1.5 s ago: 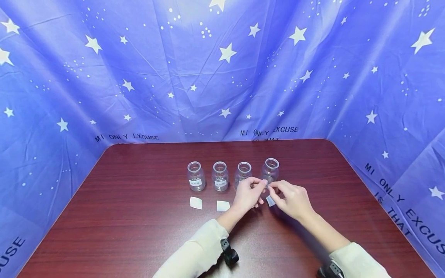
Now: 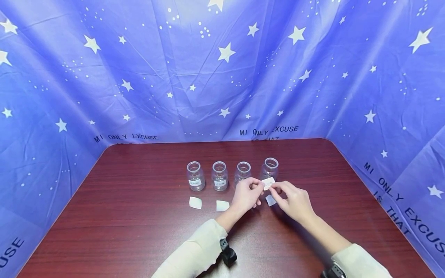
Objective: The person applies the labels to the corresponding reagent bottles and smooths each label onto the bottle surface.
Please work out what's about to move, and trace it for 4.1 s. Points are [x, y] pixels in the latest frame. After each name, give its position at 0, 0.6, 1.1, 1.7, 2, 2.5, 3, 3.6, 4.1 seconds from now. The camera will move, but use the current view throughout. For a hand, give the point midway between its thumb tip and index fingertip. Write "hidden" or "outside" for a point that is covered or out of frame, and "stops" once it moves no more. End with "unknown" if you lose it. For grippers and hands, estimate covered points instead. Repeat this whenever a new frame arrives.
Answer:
right hand: [276, 188] [282, 185] [282, 187] [283, 184] [282, 182] [281, 182] [282, 182] [281, 181] [281, 176]

